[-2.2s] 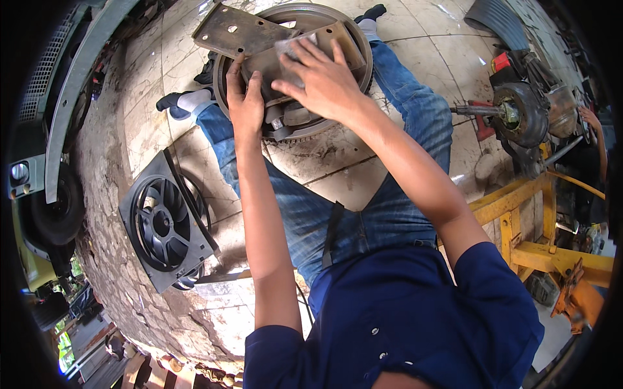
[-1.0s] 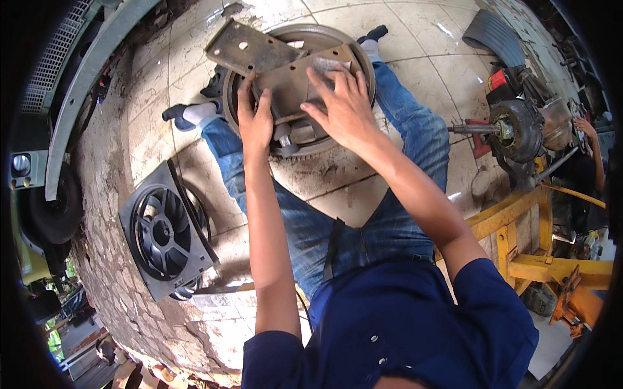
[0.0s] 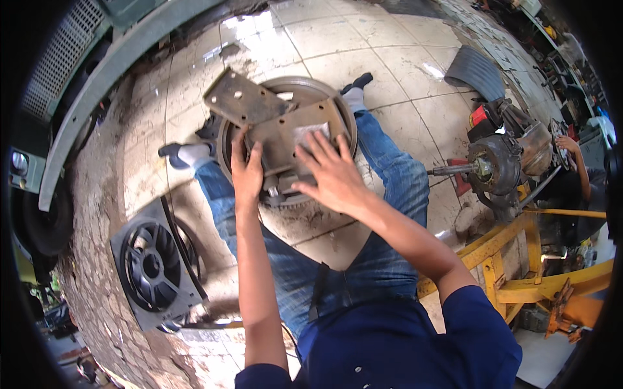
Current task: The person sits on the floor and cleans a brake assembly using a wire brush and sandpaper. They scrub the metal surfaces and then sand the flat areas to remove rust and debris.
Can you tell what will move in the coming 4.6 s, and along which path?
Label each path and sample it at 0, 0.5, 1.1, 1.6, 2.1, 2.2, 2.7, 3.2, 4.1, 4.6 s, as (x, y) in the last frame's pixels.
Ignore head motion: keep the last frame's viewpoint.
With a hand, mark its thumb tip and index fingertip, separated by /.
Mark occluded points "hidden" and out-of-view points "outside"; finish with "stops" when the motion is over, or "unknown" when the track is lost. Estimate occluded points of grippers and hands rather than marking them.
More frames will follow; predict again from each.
gray sandpaper piece: (312, 144) hidden hidden hidden hidden hidden (315, 105) (319, 124) (315, 120) (313, 114)
left hand: (257, 143)/(247, 126) (257, 135)/(247, 118) (251, 134)/(243, 114) (248, 135)/(238, 115) (256, 132)/(243, 115) (254, 137)/(239, 119) (256, 136)/(244, 118) (253, 145)/(241, 126) (255, 146)/(245, 127) (257, 144)/(247, 125)
right hand: (294, 187)/(301, 145) (309, 165)/(320, 126) (312, 169)/(323, 131) (300, 145)/(314, 109) (294, 127)/(311, 94) (294, 143)/(310, 108) (287, 132)/(305, 98) (297, 156)/(312, 121) (294, 153)/(309, 119) (290, 140)/(305, 109)

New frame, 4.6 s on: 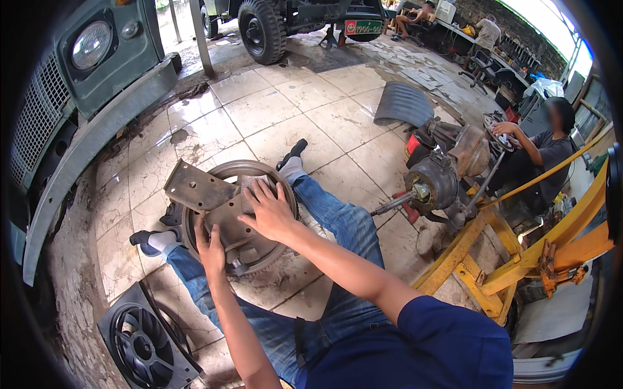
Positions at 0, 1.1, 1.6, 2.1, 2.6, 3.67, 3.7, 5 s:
gray sandpaper piece: (255, 192) (259, 199) (260, 212) (259, 213) (252, 196) (258, 186) stops
right hand: (241, 218)/(248, 189) (250, 226)/(253, 199) (253, 247)/(254, 216) (258, 239)/(254, 217) (247, 223)/(248, 200) (250, 212)/(254, 189) (247, 208)/(252, 184) (251, 215)/(257, 187)

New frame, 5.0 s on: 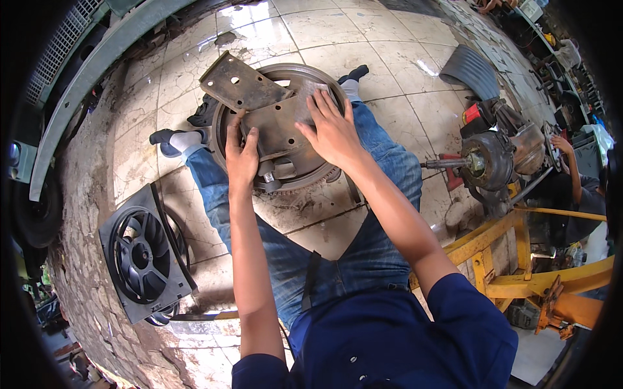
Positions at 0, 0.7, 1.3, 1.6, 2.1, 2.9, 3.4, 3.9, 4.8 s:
gray sandpaper piece: (311, 100) (312, 110) (307, 112) (314, 126) (313, 122) (310, 113) (314, 119) (318, 133) (297, 101)
right hand: (298, 126)/(313, 97) (297, 140)/(308, 110) (292, 143)/(303, 113) (302, 158)/(312, 127) (301, 152)/(309, 125) (300, 140)/(307, 116) (300, 145)/(307, 119) (308, 162)/(313, 134) (282, 124)/(294, 96)

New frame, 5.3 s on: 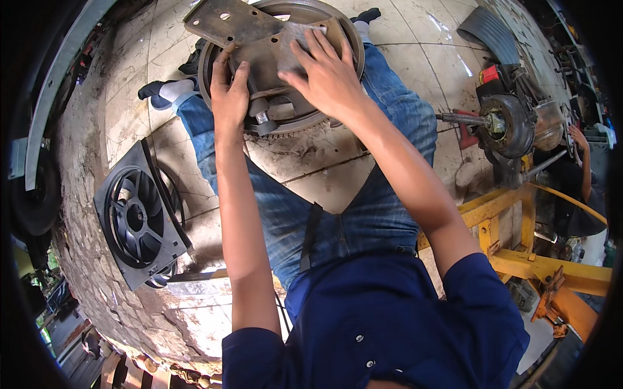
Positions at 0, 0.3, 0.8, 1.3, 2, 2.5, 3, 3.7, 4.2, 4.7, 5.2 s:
gray sandpaper piece: (303, 46) (296, 53) (275, 34) (291, 49) (297, 50) (311, 49) (309, 50) (310, 58) (297, 64) (308, 50) (312, 49)
right hand: (283, 72)/(295, 41) (279, 80)/(288, 51) (264, 81)/(273, 49) (284, 98)/(289, 67) (293, 94)/(303, 61) (299, 81)/(307, 50) (294, 81)/(308, 47) (295, 89)/(303, 58) (288, 96)/(297, 64) (298, 78)/(308, 50) (304, 70)/(312, 44)

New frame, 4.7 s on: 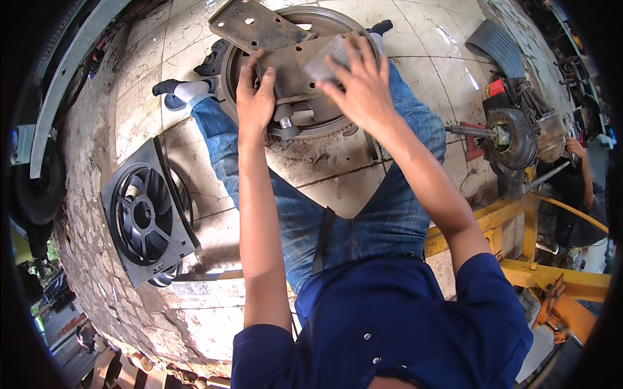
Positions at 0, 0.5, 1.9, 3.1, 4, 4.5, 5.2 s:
gray sandpaper piece: (328, 60) (332, 60) (306, 74) (327, 50) (322, 64) (331, 59) (311, 74)
right hand: (318, 86)/(328, 60) (325, 79)/(332, 55) (310, 92)/(315, 63) (310, 90)/(324, 55) (305, 102)/(321, 65) (310, 95)/(325, 62) (298, 114)/(312, 71)

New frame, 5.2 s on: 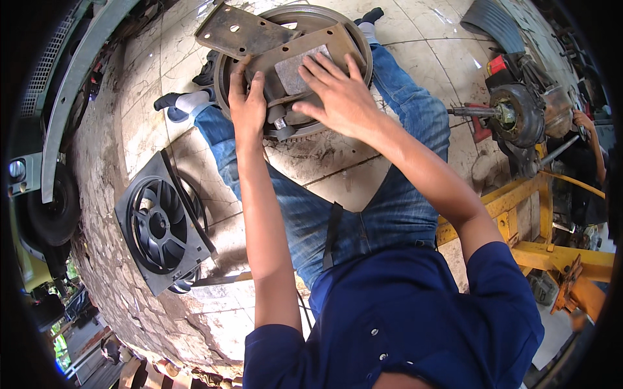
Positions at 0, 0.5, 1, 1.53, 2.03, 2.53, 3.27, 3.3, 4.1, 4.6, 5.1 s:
gray sandpaper piece: (304, 70) (308, 62) (310, 52) (290, 65) (290, 67) (282, 56) (300, 66) (304, 65) (314, 67) (311, 60) (315, 66)
right hand: (295, 111)/(305, 66) (298, 94)/(309, 57) (298, 82)/(312, 46) (283, 95)/(291, 63) (280, 98)/(290, 64) (274, 83)/(285, 54) (296, 90)/(300, 59) (303, 92)/(306, 61) (307, 95)/(314, 63) (299, 90)/(310, 53) (303, 95)/(310, 59)

